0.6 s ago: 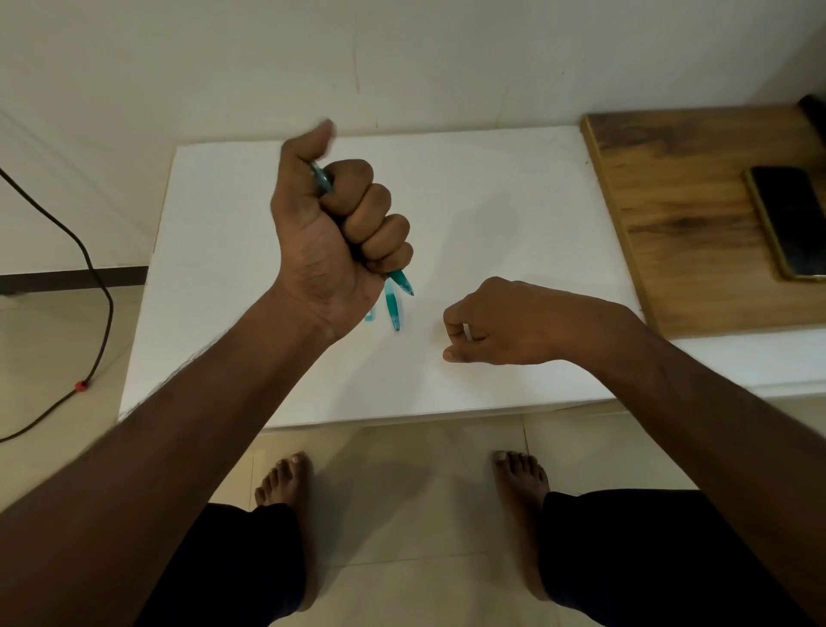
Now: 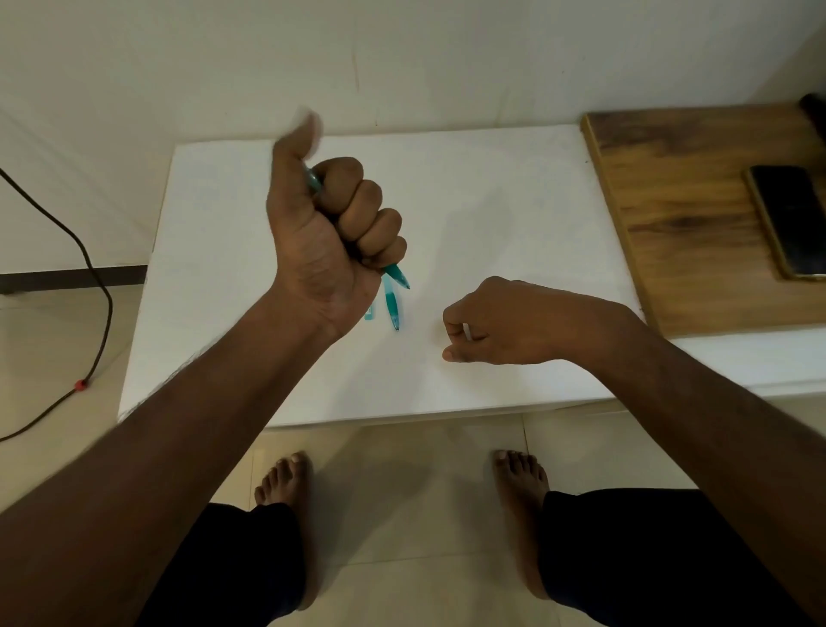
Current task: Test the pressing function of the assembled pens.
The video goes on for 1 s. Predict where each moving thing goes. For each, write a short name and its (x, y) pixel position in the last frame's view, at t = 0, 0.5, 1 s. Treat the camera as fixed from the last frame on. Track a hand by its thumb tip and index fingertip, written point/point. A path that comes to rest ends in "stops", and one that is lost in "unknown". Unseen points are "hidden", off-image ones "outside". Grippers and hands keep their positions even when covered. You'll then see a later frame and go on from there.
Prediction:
left hand: (309, 123)/(314, 216) (317, 131)/(317, 216) (312, 154)/(307, 211)
right hand: (445, 352)/(471, 348) (444, 352)/(468, 348) (453, 331)/(469, 325)

